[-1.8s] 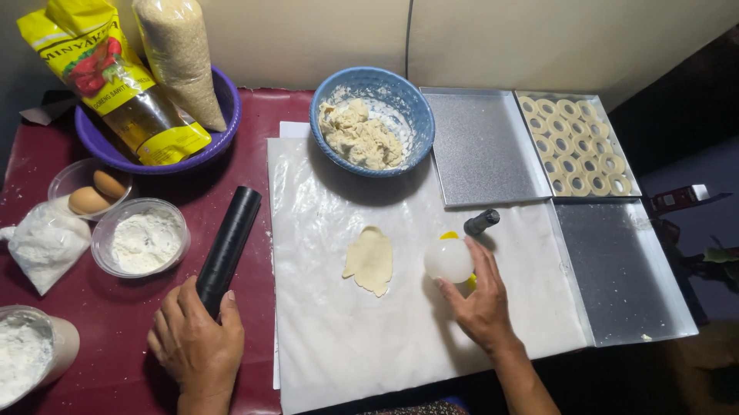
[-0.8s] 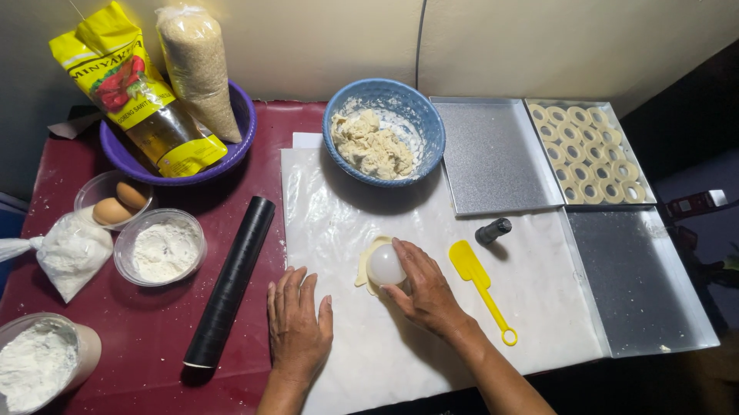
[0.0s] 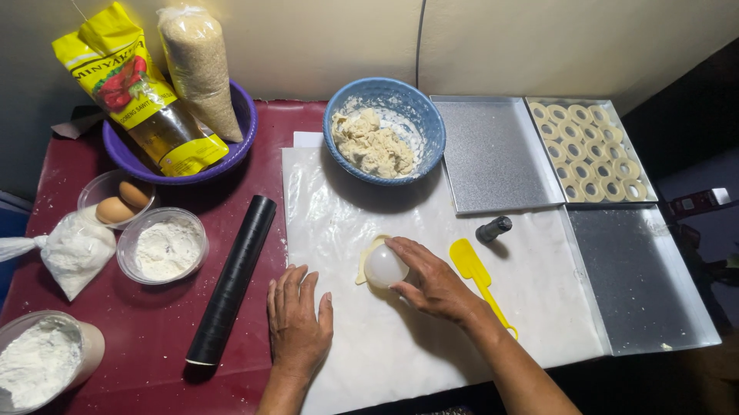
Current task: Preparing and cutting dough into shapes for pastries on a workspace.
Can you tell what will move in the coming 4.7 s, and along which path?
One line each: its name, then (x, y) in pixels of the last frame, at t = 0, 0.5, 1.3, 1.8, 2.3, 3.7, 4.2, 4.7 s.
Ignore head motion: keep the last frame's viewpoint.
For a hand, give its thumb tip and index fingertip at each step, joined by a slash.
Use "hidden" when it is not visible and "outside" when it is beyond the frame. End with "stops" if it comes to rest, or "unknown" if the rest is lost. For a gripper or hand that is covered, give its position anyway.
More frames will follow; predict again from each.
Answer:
right hand: (394, 289)/(389, 240) (390, 284)/(387, 238) (396, 288)/(379, 243) (397, 284)/(373, 247) (384, 285)/(382, 243) (390, 285)/(375, 240) (375, 279)/(383, 239) (368, 274)/(396, 245)

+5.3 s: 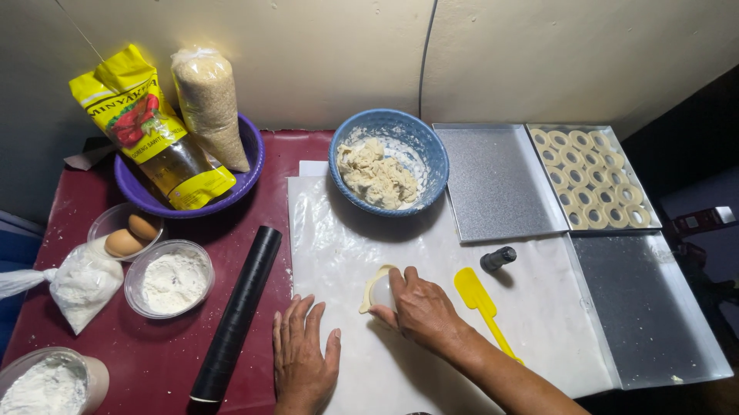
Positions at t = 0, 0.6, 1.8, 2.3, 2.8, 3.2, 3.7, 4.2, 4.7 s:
translucent white round cup: (389, 293) (387, 294) (437, 319) (440, 348) stops
small black cylindrical cutter: (498, 259) (498, 259) (498, 259) (498, 259) (490, 256) (400, 293) (391, 291) stops
left hand: (337, 333)/(320, 302) (337, 335)/(321, 304) (336, 335)/(319, 303) (335, 337)/(319, 305) (335, 333)/(317, 305) (335, 337)/(319, 306) (335, 321)/(323, 299) (339, 275)/(333, 253) (341, 276)/(333, 253)
right hand: (375, 313)/(399, 279) (379, 313)/(394, 272) (440, 335)/(430, 289) (456, 341)/(460, 303) (493, 257)/(495, 238) (406, 301)/(402, 276) (394, 301)/(388, 279) (400, 303)/(388, 280) (391, 293)/(403, 284)

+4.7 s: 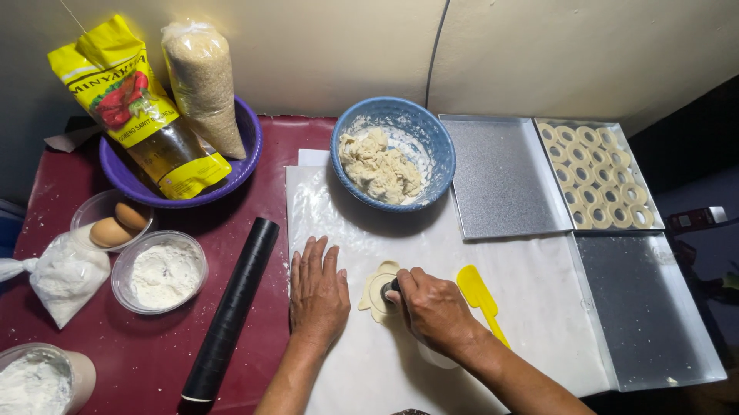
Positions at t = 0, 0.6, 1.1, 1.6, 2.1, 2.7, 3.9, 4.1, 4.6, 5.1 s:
small black cylindrical cutter: (393, 289) (391, 290) (391, 290) (392, 291) (505, 270) (508, 271) (512, 267) stops
left hand: (341, 272)/(333, 248) (342, 274)/(334, 248) (344, 276)/(334, 249) (343, 273)/(335, 248) (370, 273)/(371, 252) (357, 340)/(360, 330) (372, 329)/(366, 321) (371, 332)/(365, 323) (373, 348)/(374, 318) (389, 345)/(388, 324)
right hand: (393, 292)/(406, 282) (394, 296)/(406, 289) (392, 294)/(405, 287) (414, 302)/(385, 298) (513, 285)/(506, 261) (508, 277)/(511, 251) (389, 297)/(395, 295) (389, 302)/(394, 298) (397, 329)/(409, 322) (413, 355)/(394, 343)

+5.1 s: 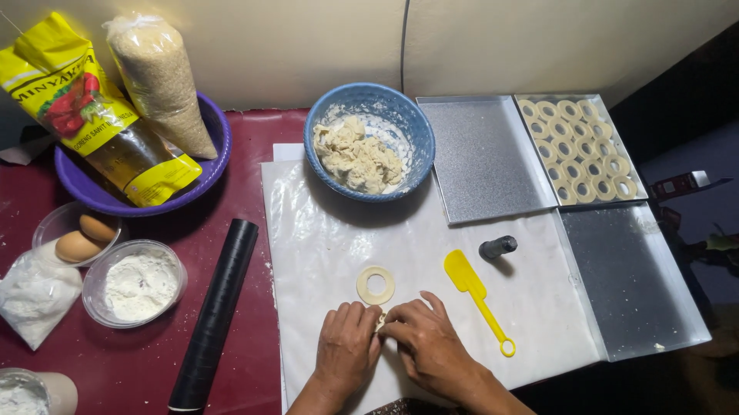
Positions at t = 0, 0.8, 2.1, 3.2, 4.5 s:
yellow plastic spatula: (478, 299) (478, 299) (536, 299) (450, 305) (443, 307)
left hand: (379, 335)/(376, 314) (378, 345)/(376, 327) (339, 326)/(340, 305) (373, 337)/(344, 296) (373, 338)/(345, 297)
right hand: (403, 344)/(383, 334) (453, 320)/(465, 294) (542, 320)/(555, 310) (459, 327)/(452, 312) (446, 331)/(440, 320)

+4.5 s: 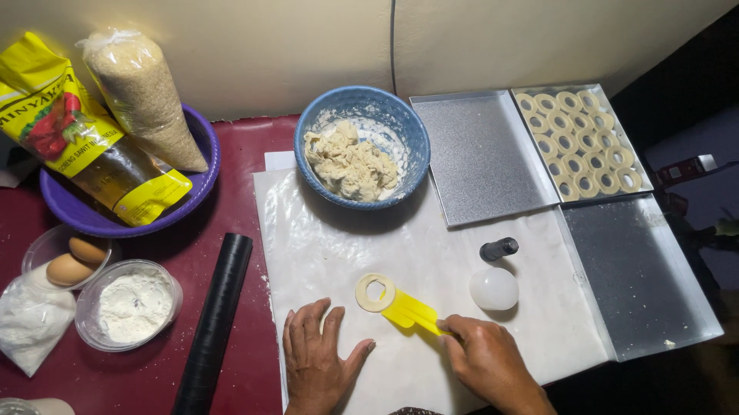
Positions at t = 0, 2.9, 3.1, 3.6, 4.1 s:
yellow plastic spatula: (432, 323) (460, 116) (483, 116) (480, 127) (487, 127)
flat dough piece (ring shape): (375, 292) (436, 115) (435, 111) (429, 110) (426, 113)
right hand: (443, 338)/(438, 326) (474, 129)/(466, 118) (495, 133)/(490, 117) (492, 145)/(484, 127) (498, 144)/(492, 125)

